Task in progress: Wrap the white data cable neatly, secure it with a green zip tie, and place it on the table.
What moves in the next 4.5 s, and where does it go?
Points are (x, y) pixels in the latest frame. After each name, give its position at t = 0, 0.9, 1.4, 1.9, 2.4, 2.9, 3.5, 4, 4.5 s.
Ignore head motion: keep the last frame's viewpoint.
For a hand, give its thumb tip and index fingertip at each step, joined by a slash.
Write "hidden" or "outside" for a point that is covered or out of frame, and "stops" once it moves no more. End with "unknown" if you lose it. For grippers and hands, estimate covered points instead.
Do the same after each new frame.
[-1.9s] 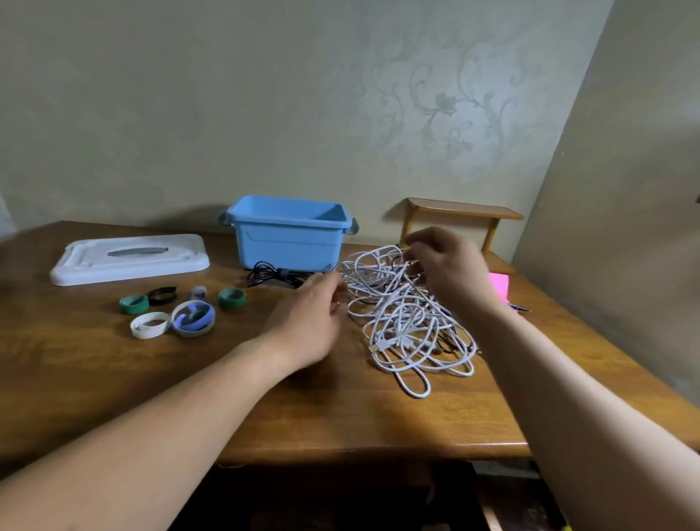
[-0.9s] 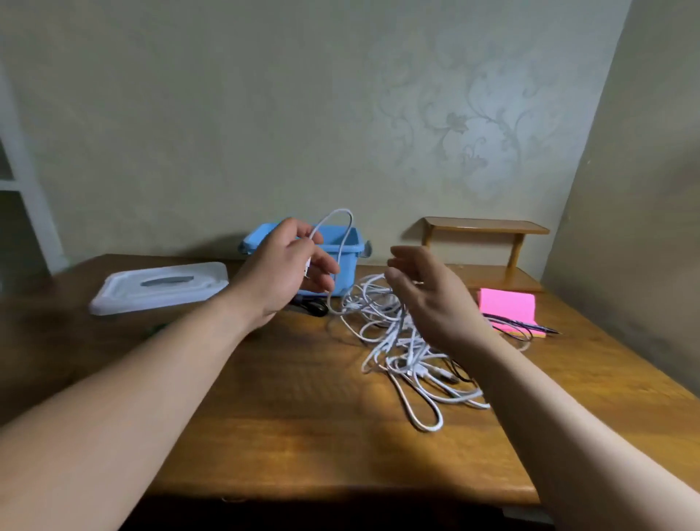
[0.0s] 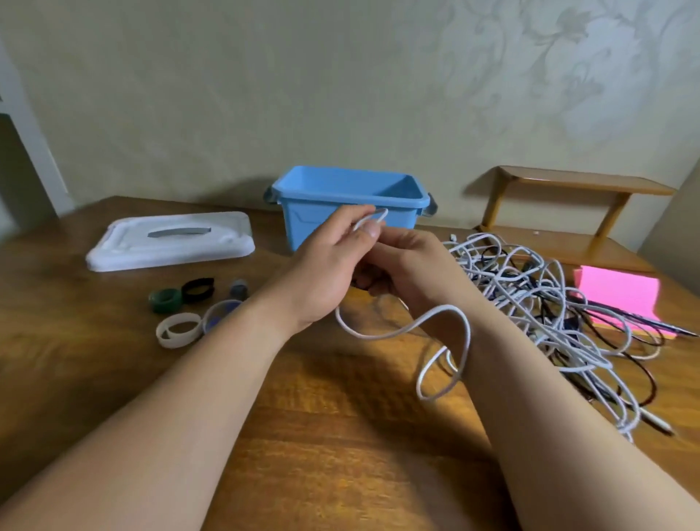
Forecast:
white data cable: (377, 279) (368, 261) (328, 228) (257, 229) (360, 260) (282, 226) (324, 241) (323, 251) (303, 250)
left hand: (375, 223)/(382, 208) (381, 256)/(376, 277) (347, 218)/(358, 232) (274, 193)/(276, 209) (389, 272)/(382, 261) (294, 216)/(301, 233) (347, 237)/(354, 249) (364, 245)/(352, 265) (320, 208)/(313, 254)
right hand: (360, 248)/(349, 257) (381, 217)/(384, 244) (338, 260)/(345, 266) (352, 305)/(380, 315) (390, 254)/(382, 255) (364, 254)/(367, 258) (338, 288)/(348, 296) (381, 267)/(382, 257) (390, 247)/(397, 256)

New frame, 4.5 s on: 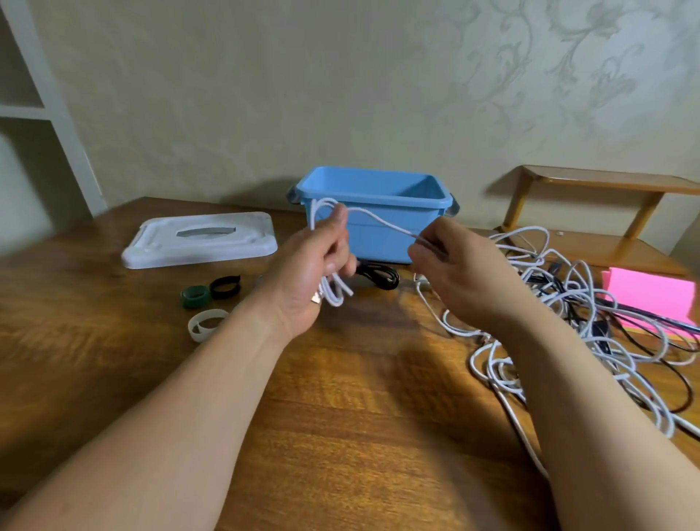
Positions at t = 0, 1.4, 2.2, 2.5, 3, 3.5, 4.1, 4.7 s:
white data cable: (328, 250) (361, 259) (318, 244) (333, 242) (375, 276) (364, 258) (360, 242) (295, 227)
left hand: (346, 208)/(338, 253) (392, 260)/(395, 284) (310, 203)/(330, 230) (357, 219)/(358, 251) (411, 269)/(412, 287) (396, 233)/(405, 250) (390, 236)/(397, 243) (312, 198)/(316, 218)
right hand: (414, 247)/(420, 256) (411, 259)/(424, 247) (382, 272)/(397, 272) (436, 256)/(425, 243) (417, 252)/(412, 240) (398, 245)/(409, 251) (398, 250)/(406, 225) (398, 273)/(409, 275)

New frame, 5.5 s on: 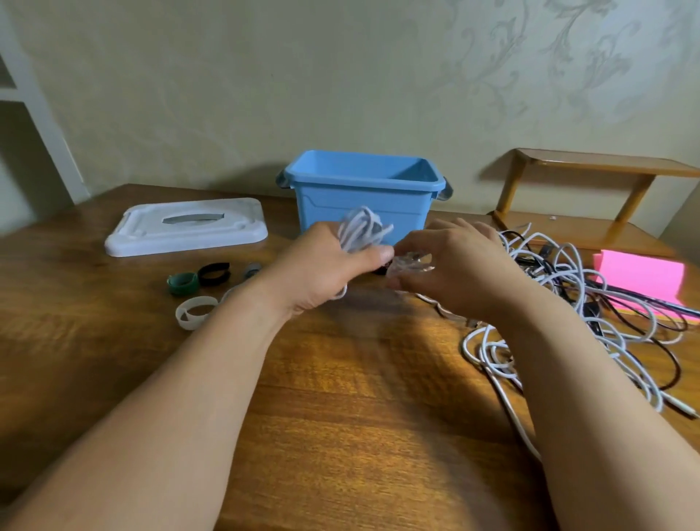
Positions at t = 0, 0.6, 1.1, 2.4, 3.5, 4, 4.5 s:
white data cable: (359, 239) (333, 217) (355, 222) (348, 236) (338, 228) (350, 232) (385, 264)
left hand: (389, 251)/(382, 265) (366, 209)/(362, 234) (376, 210)/(378, 231) (359, 225)/(375, 232) (354, 207)/(359, 231) (372, 214)/(379, 231) (403, 272)/(406, 278)
right hand: (385, 276)/(391, 250) (401, 228)/(399, 238) (408, 214)/(387, 235) (380, 231)/(391, 266) (372, 241)/(383, 248) (369, 212)/(383, 198) (390, 189)/(385, 243)

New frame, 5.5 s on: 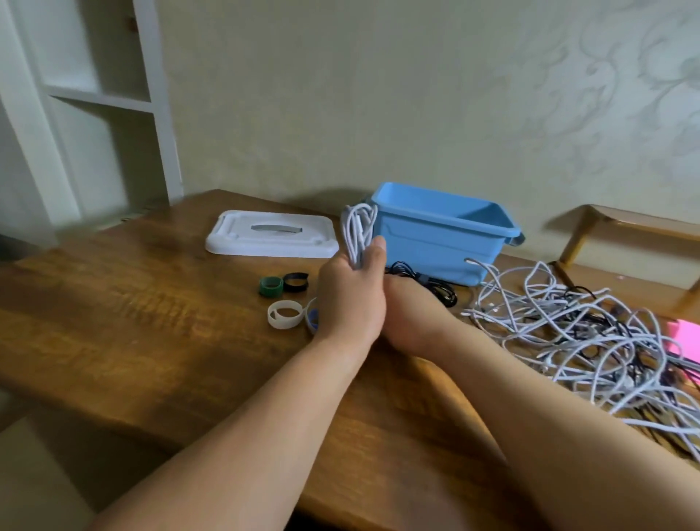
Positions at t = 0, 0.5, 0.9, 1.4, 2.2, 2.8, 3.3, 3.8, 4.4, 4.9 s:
white data cable: (359, 241) (425, 254) (449, 262) (407, 244) (448, 272) (466, 252) (452, 251) (453, 247) (449, 253) (452, 257)
green cable tie strap: (430, 287) (456, 283) (474, 266) (500, 241) (445, 274) (495, 285) (463, 262) (466, 257) (464, 259) (461, 263)
left hand: (378, 236)/(381, 265) (437, 264)/(437, 272) (459, 274)/(450, 277) (416, 252)/(416, 273) (440, 308)/(443, 310) (444, 257)/(468, 266) (435, 246)/(462, 252) (431, 237)/(457, 246) (424, 244)/(434, 253) (436, 243)/(464, 251)
right hand: (370, 305)/(357, 296) (445, 290)/(448, 293) (468, 286)/(453, 283) (491, 258)/(478, 265) (447, 281)/(446, 300) (460, 270)/(453, 281) (457, 267)/(460, 281) (457, 266)/(460, 279) (465, 272)/(453, 271) (455, 275)/(442, 269)

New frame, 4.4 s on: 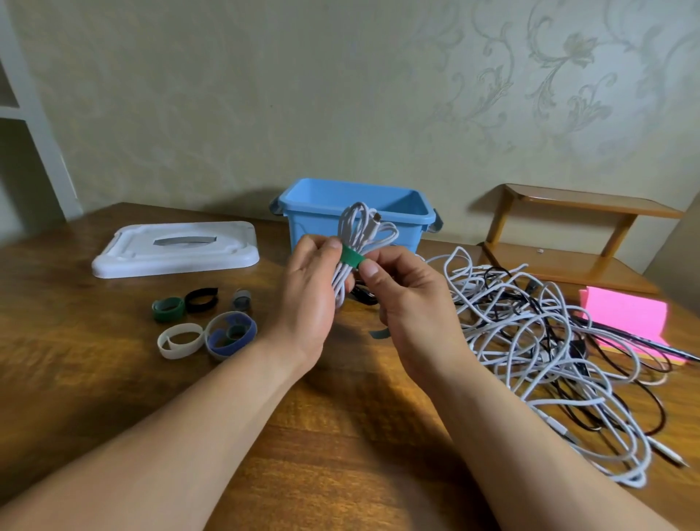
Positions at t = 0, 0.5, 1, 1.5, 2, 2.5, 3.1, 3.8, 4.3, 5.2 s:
white data cable: (354, 250) (352, 257) (352, 264) (376, 257) (380, 254) (362, 253) (362, 261) (383, 251) (367, 257) (363, 252)
green cable tie strap: (351, 257) (346, 262) (345, 266) (369, 267) (368, 261) (358, 262) (368, 259) (372, 256) (363, 257) (359, 250)
left hand: (326, 243)/(343, 251) (337, 241)/(368, 245) (343, 247)/(375, 263) (364, 252)/(371, 260) (379, 275)/(364, 264) (356, 262)/(353, 291) (359, 250)/(368, 287) (372, 256)/(374, 260) (345, 249)/(366, 262) (342, 250)/(368, 264)
right hand: (371, 269)/(359, 269) (358, 273)/(345, 268) (359, 280)/(348, 276) (376, 267)/(371, 277) (374, 268)/(378, 287) (375, 271)/(363, 278) (379, 265)/(371, 273) (382, 264)/(372, 274) (374, 269)/(367, 282) (370, 264)/(352, 266)

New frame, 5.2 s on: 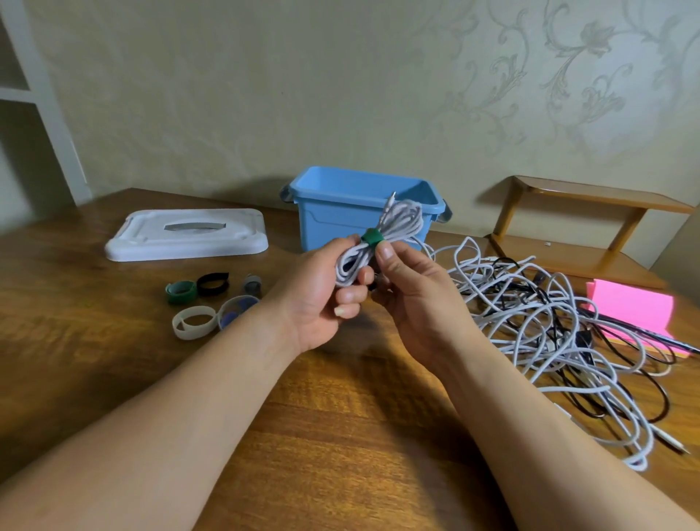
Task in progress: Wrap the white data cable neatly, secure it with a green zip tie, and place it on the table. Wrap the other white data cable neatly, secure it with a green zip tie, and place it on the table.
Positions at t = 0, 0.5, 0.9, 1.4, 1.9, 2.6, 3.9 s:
white data cable: (377, 237) (357, 258) (356, 266) (355, 278) (354, 290) stops
green cable tie strap: (372, 237) (378, 266) (370, 272) (360, 279) (350, 286) stops
white data cable: hidden hidden hidden hidden (444, 260) (530, 190) (353, 216)
left hand: (353, 237)/(379, 251) (273, 208)/(284, 210) (347, 245)/(347, 257) (357, 266)/(355, 267) (438, 308)/(435, 318) (485, 237)/(485, 250) (354, 222)/(369, 243)
right hand: (381, 251)/(363, 253) (361, 275)/(375, 263) (365, 301)/(358, 290) (364, 297)/(360, 278) (515, 268)/(494, 259) (644, 260)/(617, 260) (361, 254)/(351, 257)

